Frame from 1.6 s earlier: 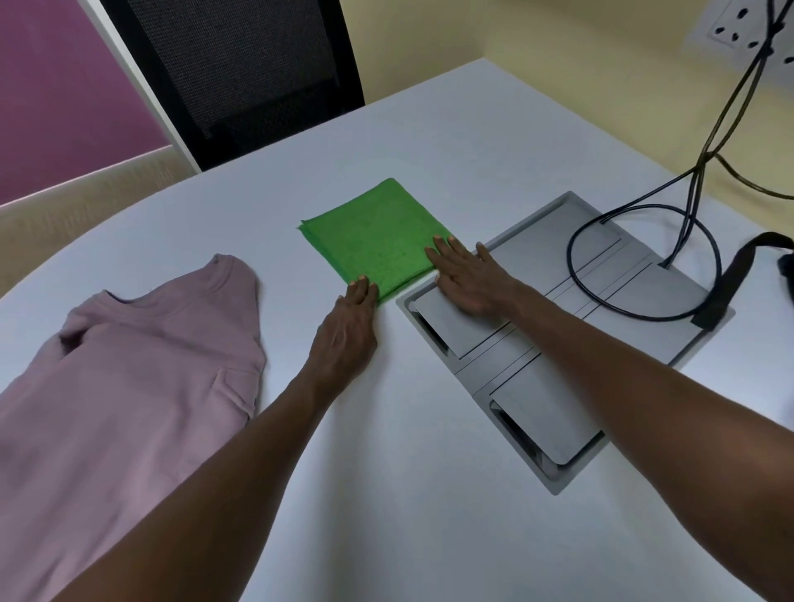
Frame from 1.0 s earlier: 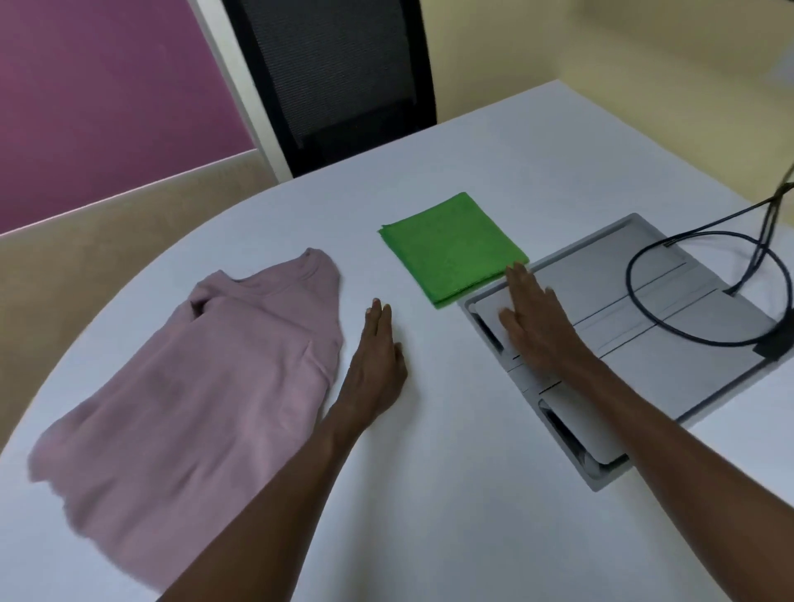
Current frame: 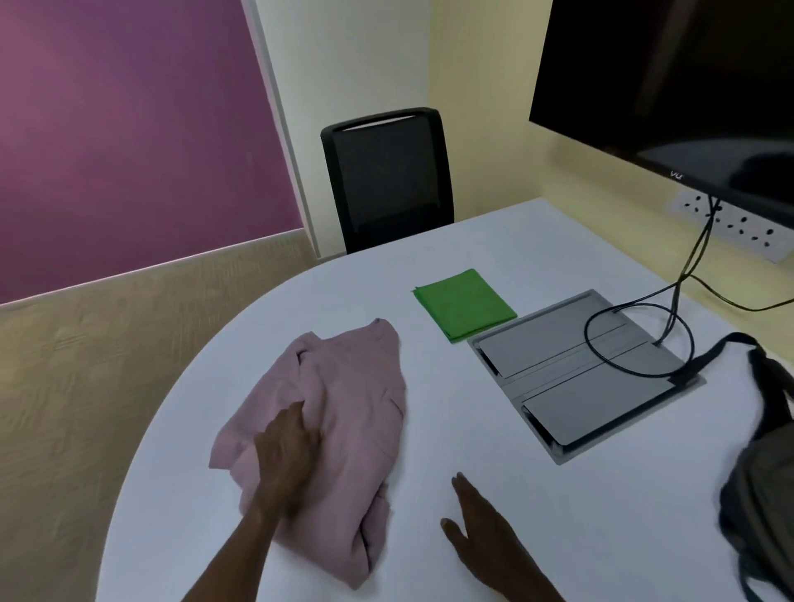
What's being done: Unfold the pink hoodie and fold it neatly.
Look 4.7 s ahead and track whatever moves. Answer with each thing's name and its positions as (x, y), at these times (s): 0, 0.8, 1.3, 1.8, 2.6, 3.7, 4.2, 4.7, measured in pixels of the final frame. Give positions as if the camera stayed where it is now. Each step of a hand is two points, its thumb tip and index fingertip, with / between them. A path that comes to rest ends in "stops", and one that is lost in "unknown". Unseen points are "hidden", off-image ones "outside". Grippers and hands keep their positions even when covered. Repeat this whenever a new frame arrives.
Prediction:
pink sweatshirt: (325, 441) (373, 588) outside outside outside outside hidden outside
left hand: (312, 429)/(305, 432) outside/(347, 580) (402, 541)/(398, 552) (433, 580)/outside outside outside unknown
right hand: (455, 523)/(454, 475) (499, 559)/(524, 527) (510, 569)/(533, 577) outside outside/(429, 538) unknown

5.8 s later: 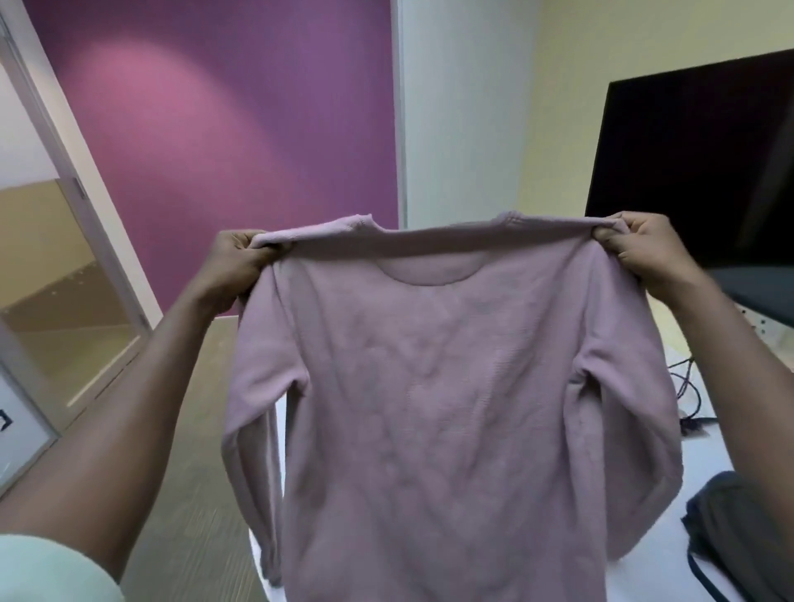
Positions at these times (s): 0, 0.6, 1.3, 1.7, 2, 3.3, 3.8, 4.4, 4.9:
pink sweatshirt: (440, 428) (415, 429) (411, 433) (407, 451) (407, 451) (420, 456) stops
left hand: (284, 248)/(289, 249) (324, 323)/(325, 325) (343, 338)/(333, 334) (357, 392)/(355, 391) (367, 444)/(372, 423) (394, 481)/(406, 422) (393, 479)/(406, 423) (401, 492)/(399, 483) (395, 559)/(409, 527)
right hand: (594, 232)/(594, 240) (511, 322)/(510, 325) (460, 354)/(465, 339) (449, 415)/(449, 407) (463, 433)/(464, 418) (493, 390)/(511, 382) (462, 425)/(472, 419) (489, 485)/(514, 466) (529, 538)/(535, 541)

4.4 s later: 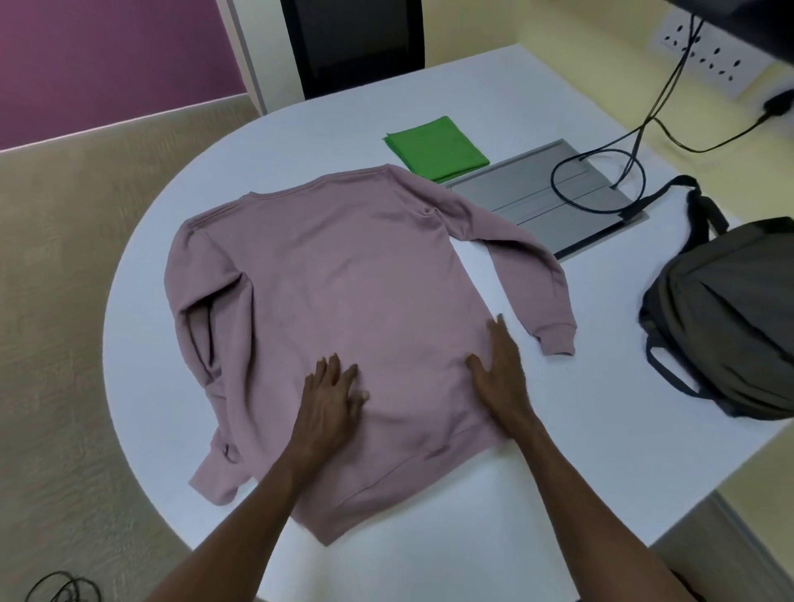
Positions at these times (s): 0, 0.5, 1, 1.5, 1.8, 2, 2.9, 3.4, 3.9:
left hand: (362, 395)/(353, 378) (381, 469)/(383, 425) (419, 498)/(395, 425) (421, 514)/(392, 429) (416, 518)/(389, 431) (418, 516)/(388, 430) (304, 490)/(305, 475) (255, 499)/(277, 495) (289, 515)/(287, 504)
right hand: (468, 353)/(490, 320) (521, 395)/(521, 390) (503, 403)/(503, 412) (538, 406)/(537, 398) (524, 419)/(530, 417) (513, 417)/(531, 390) (341, 487)/(350, 438) (303, 512)/(347, 442) (330, 528)/(348, 442)

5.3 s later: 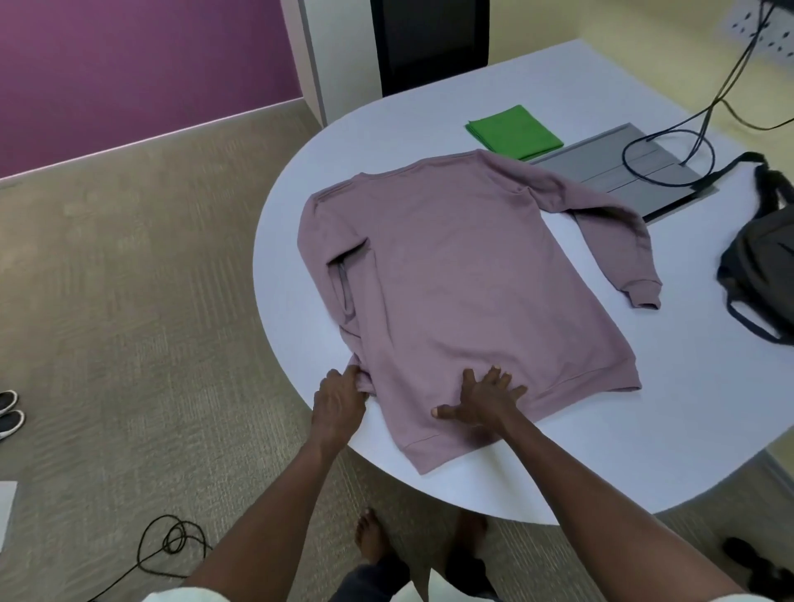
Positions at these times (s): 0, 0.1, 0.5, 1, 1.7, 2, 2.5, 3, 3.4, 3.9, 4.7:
pink sweatshirt: (465, 295) (463, 296) (460, 294) (450, 284) (435, 261) (394, 252) (387, 257) (419, 281) (431, 279) (427, 276) (432, 282)
left hand: (360, 391)/(357, 373) (344, 385)/(341, 386) (197, 391)/(197, 385) (73, 346)/(62, 358) outside outside (143, 173)/(145, 176) (296, 266)/(310, 269) (319, 264)/(310, 274) (314, 251)/(305, 266) (270, 226)/(263, 236)
right hand: (434, 409)/(471, 370) (429, 391)/(462, 370) (371, 367)/(376, 359) (309, 319)/(288, 286) (318, 277)/(337, 255) (295, 277)/(311, 262) (327, 295)/(350, 282) (352, 343)/(347, 349) (350, 347)/(343, 350) (349, 340)/(352, 328) (352, 353)/(380, 352)

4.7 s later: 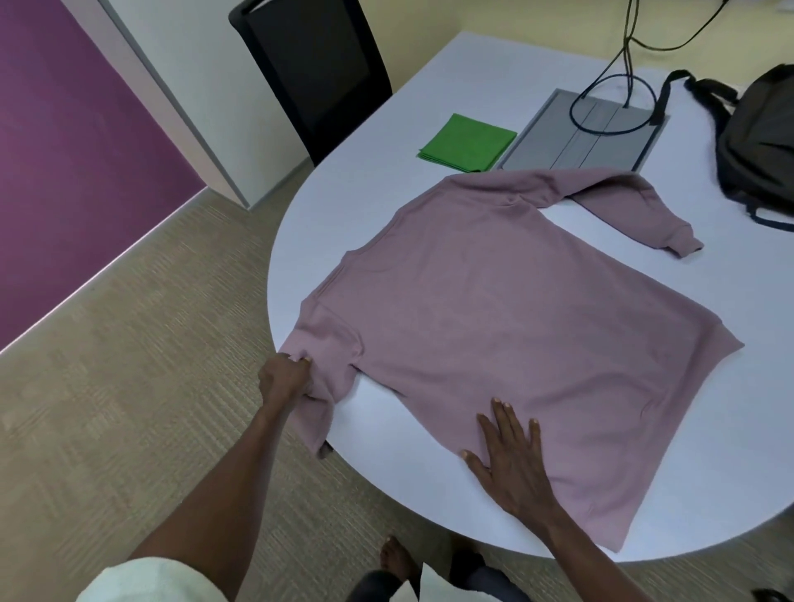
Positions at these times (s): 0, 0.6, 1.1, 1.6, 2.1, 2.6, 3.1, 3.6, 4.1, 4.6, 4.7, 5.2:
pink sweatshirt: (502, 333) (486, 328) (484, 325) (479, 323) (477, 319) (483, 308) (510, 281) (514, 276) (511, 278) (508, 265) (507, 261) (515, 249)
left hand: (306, 360)/(301, 373) (324, 309)/(302, 302) (312, 304)/(310, 310) (314, 297)/(308, 305) (330, 297)/(316, 304) (336, 261)/(332, 273) (366, 210)/(364, 222) (400, 235)/(395, 231) (415, 282)/(410, 250) (435, 257)/(429, 257) (440, 238)/(440, 234) (434, 154)/(443, 211)
right hand: (470, 450)/(485, 428) (548, 473)/(554, 465) (557, 470)/(585, 476) (545, 480)/(606, 480) (562, 508)/(572, 536) (625, 478)/(631, 483) (692, 435)/(703, 447) (649, 371)/(693, 378) (540, 335)/(542, 326) (430, 274)/(477, 241) (442, 247)/(459, 243) (562, 107)/(563, 77)

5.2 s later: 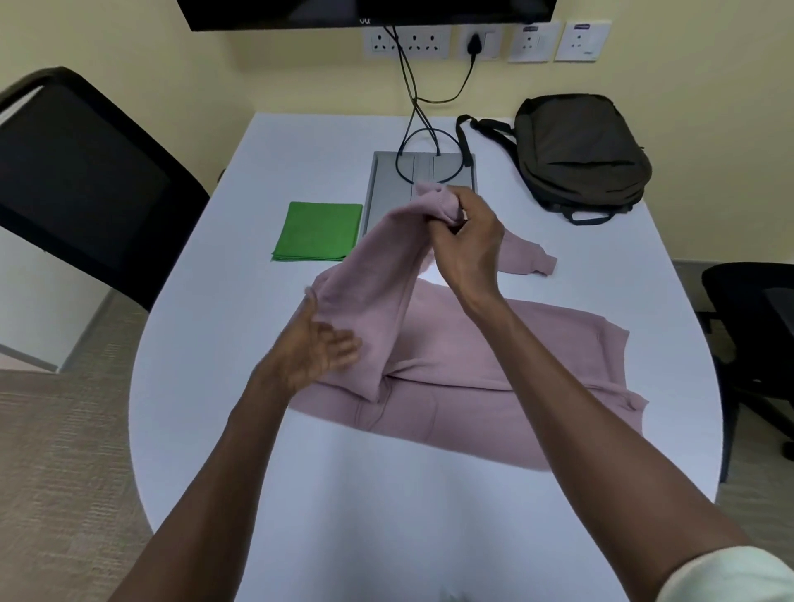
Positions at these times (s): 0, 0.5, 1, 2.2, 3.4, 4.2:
pink sweatshirt: (447, 360) (455, 361) (447, 360) (443, 361) (442, 371) (438, 377)
left hand: (312, 288)/(342, 332) (335, 298)/(338, 307) (285, 363)/(273, 349) (279, 361)/(272, 379) (278, 407)/(251, 428) (274, 433)/(244, 451)
right hand: (438, 220)/(428, 195) (408, 312)/(403, 274) (497, 400)/(494, 389) (483, 367)/(483, 358) (437, 468)/(430, 454) (382, 492)/(380, 437)

